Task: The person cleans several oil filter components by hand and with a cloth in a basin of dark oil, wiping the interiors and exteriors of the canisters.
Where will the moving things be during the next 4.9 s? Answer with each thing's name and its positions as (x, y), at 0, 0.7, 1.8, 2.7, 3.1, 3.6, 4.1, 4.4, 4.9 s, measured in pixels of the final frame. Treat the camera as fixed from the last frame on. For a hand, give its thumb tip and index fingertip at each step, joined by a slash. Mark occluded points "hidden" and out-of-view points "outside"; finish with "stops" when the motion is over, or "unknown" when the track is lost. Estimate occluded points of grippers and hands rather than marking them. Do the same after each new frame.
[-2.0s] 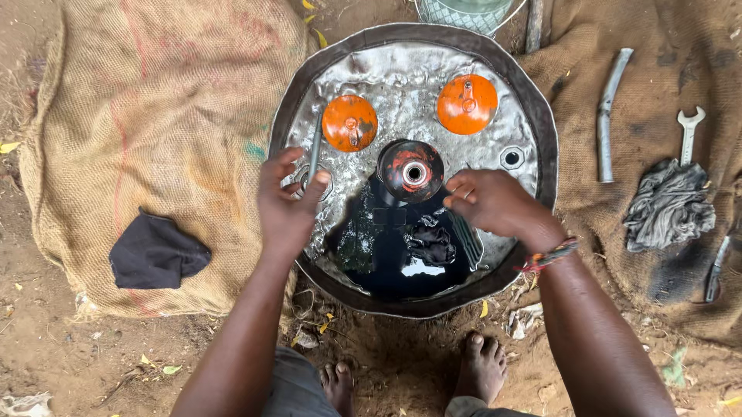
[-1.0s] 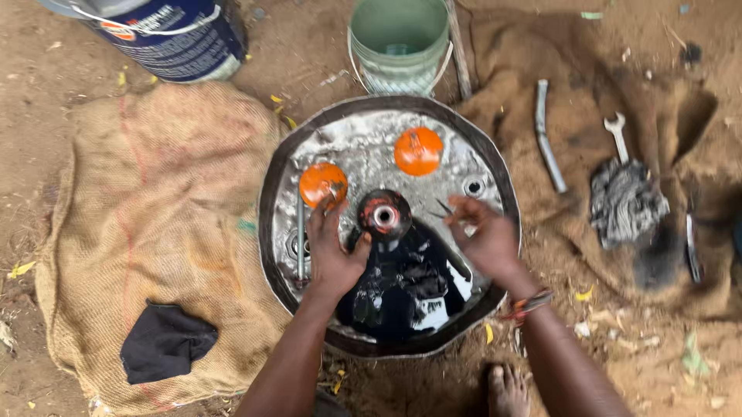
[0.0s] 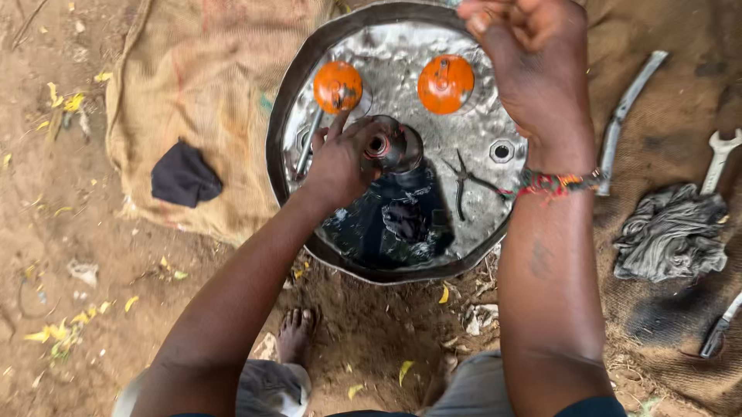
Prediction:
black metal filter canister: (392, 147) (392, 147) (392, 147) (392, 147) (392, 147) (390, 152) (374, 171) (334, 169) (339, 179)
dark oil-soaked rag: (403, 220) (403, 220) (413, 194) (396, 206) (396, 206) hidden hidden hidden (350, 162)
left hand: (372, 178)/(378, 123) (388, 178)/(375, 107) (331, 203)/(320, 166) (338, 201)/(329, 165) (333, 200)/(324, 163) (350, 191)/(342, 166) (338, 171)/(331, 178) (325, 176)/(324, 186) (359, 217)/(354, 211)
right hand: (480, 16)/(477, 4) (441, 186)/(438, 179) (415, 201)/(425, 182) (450, 142)/(451, 125) (392, 150)/(433, 74) (398, 166)/(440, 118) (450, 179)/(429, 173) (429, 226)/(428, 210) (350, 166)/(341, 153)

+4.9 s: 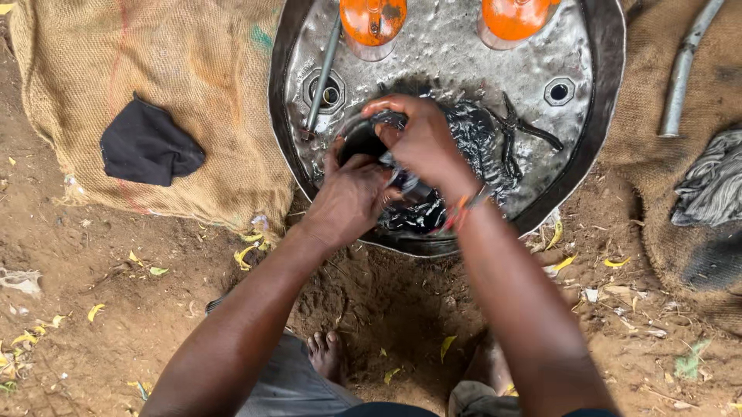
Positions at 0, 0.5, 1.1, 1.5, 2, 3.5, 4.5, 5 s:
black metal filter canister: (373, 145) (390, 161) (401, 147) (405, 140) (392, 134) (399, 132) (422, 139) (433, 149)
dark oil-soaked rag: (394, 122) (416, 130) (401, 118) (413, 114) (394, 104) (495, 127) hidden hidden
left hand: (397, 190)/(389, 183) (378, 141)/(398, 111) (389, 128)/(391, 97) (385, 129)/(389, 104) (378, 123)/(373, 101) (382, 117)/(396, 92) (421, 135)/(429, 101) (429, 153)/(436, 133)
right hand: (380, 127)/(368, 110) (418, 150)/(408, 138) (414, 122)/(408, 107) (426, 119)/(413, 87) (416, 109)/(388, 64) (472, 134)/(481, 127) (411, 141)/(420, 131) (397, 138)/(399, 119)

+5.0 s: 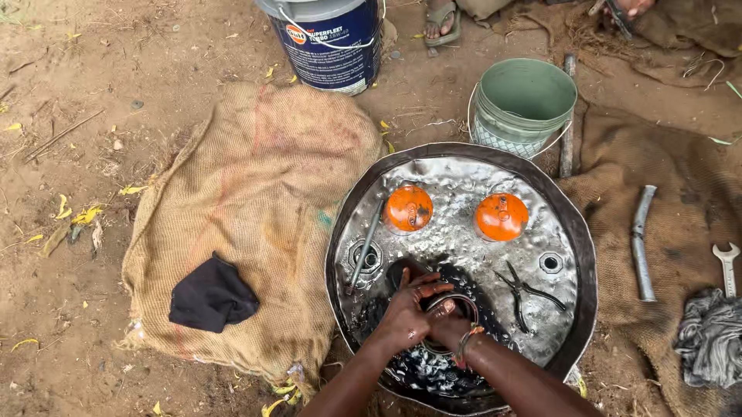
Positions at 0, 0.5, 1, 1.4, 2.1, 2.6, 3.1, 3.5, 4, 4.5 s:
black metal filter canister: (446, 317) (441, 303) (437, 317) (425, 318) (418, 316) (410, 317) (414, 318) (430, 308) (424, 307) (420, 303)
dark oil-soaked rag: hidden hidden (452, 335) hidden hidden (460, 268) (473, 280) (461, 304) (454, 300) (478, 319)
left hand: (443, 321)/(447, 305) (445, 306)/(440, 280) (433, 302)/(430, 286) (423, 304)/(422, 288) (419, 312)/(397, 285) (380, 301)/(413, 305) (418, 338)/(391, 334) (437, 358)/(405, 299) (450, 346)/(409, 278) (443, 339)/(391, 266)
right hand: (410, 312)/(410, 297) (415, 302)/(403, 284) (461, 347)/(457, 332) (445, 344)/(450, 320) (423, 341)/(428, 325) (447, 272)/(463, 268) (461, 283)/(462, 280) (472, 287)/(456, 279) (460, 289)/(447, 287) (486, 295)/(470, 294)

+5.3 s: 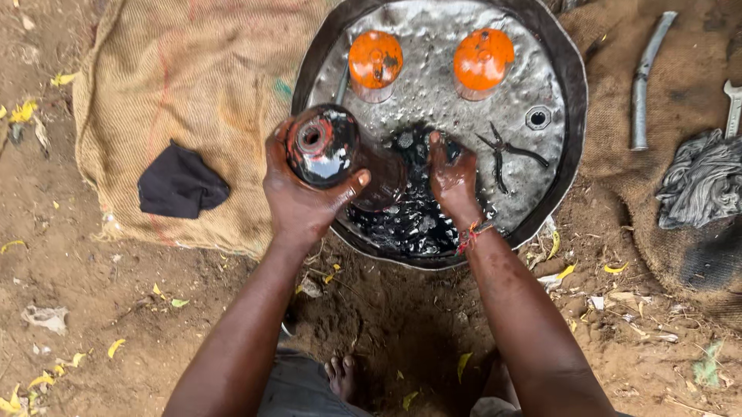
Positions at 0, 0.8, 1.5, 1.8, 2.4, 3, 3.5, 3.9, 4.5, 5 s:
black metal filter canister: (342, 156) (397, 185) (359, 167) (328, 155) (213, 179) (240, 202) (237, 197) (217, 163) (212, 153) (212, 153)
dark oil-soaked rag: (446, 148) (441, 160) (434, 162) (440, 153) (432, 164) (423, 179) (429, 177) (429, 184) (428, 193) (432, 202)
left hand: (368, 177)/(297, 125) (398, 234)/(355, 151) (328, 173)/(312, 167) (301, 168)/(270, 134) (223, 187)/(159, 148) (260, 226)/(193, 174) (249, 222)/(202, 178) (223, 180)/(168, 146) (235, 150)/(179, 110) (394, 104)/(372, 27)
right hand: (432, 143)/(434, 158) (449, 147)/(427, 155) (427, 167)/(433, 156) (454, 147)/(445, 150) (420, 171)/(431, 168) (415, 205)/(412, 170) (415, 197)/(426, 162) (414, 208)/(429, 165) (430, 203)/(428, 182) (426, 223)/(431, 208)

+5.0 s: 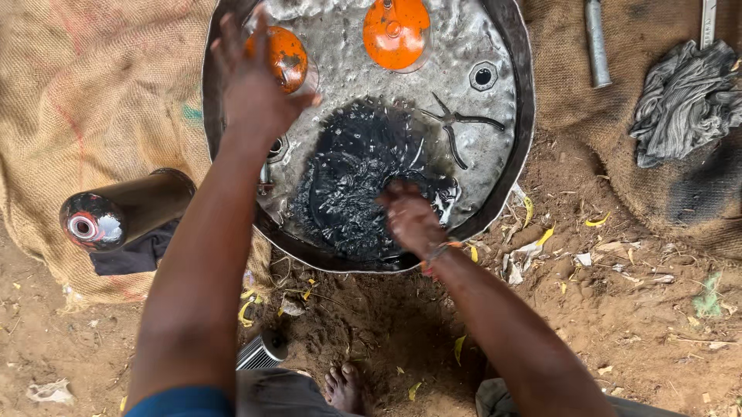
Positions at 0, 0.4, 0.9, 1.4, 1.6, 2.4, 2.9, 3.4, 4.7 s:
orange filter canister: (282, 60) (257, 140) (336, 188) (337, 195) (349, 203) (351, 212) (348, 195) (357, 196) (293, 192)
dark oil-soaked rag: (394, 189) (385, 189) (370, 188) (372, 141) (376, 149) (315, 214) (309, 202) (285, 236) (289, 250)
left hand: (313, 104)/(257, 24) (262, 150)/(218, 133) (307, 206)/(327, 194) (363, 235)/(323, 193) (338, 231)/(332, 195) (386, 236)/(337, 186) (380, 229)/(333, 168) (398, 235)/(361, 180) (260, 189)/(303, 155)
right hand: (393, 213)/(396, 195) (405, 192)/(407, 181) (386, 149)/(374, 146) (352, 131)/(360, 148) (368, 122)/(383, 149) (361, 170)/(373, 163) (359, 155)/(378, 152) (352, 166)/(379, 169) (357, 164)/(352, 145)

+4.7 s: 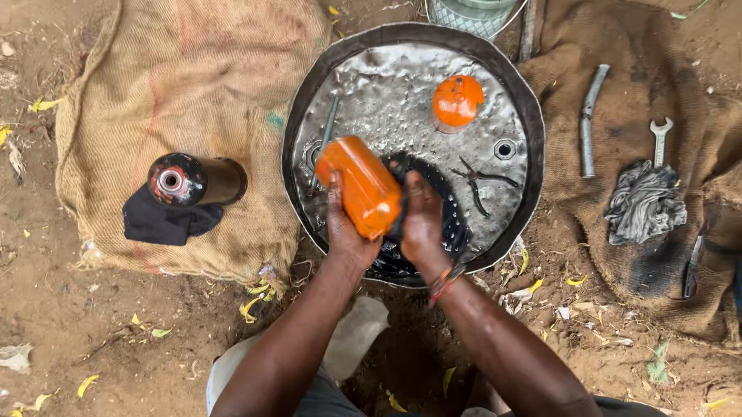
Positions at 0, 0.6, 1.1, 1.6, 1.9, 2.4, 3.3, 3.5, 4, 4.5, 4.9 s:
orange filter canister: (358, 186) (353, 181) (350, 181) (330, 192) (332, 200) (337, 197) (375, 195) (390, 210) (408, 216) (405, 210) (404, 211)
dark oil-soaked rag: (402, 191) (416, 195) (410, 202) (403, 211) hidden hidden (404, 171) (415, 157) (445, 150) (448, 143) (440, 153)
translucent white plastic bag: (356, 335) (356, 335) (350, 343) outside hidden hidden hidden (57, 61) stops
left hand: (336, 177)/(364, 166) (318, 176)/(351, 165) (316, 176)/(349, 163) (289, 196)/(327, 179) (305, 196)/(335, 183) (303, 187)/(337, 183) (373, 189)/(372, 178) (373, 196)/(392, 192) (396, 209)/(399, 199) (392, 215)/(399, 197) (405, 220)/(393, 191)
right hand: (411, 177)/(402, 168) (405, 195)/(415, 194) (384, 322)/(366, 315) (325, 278)/(322, 264) (402, 223)/(404, 200) (391, 233)/(395, 209) (403, 177)/(403, 153) (415, 151)/(399, 146) (427, 151)/(428, 142) (429, 151)/(429, 149) (426, 156)/(428, 149)

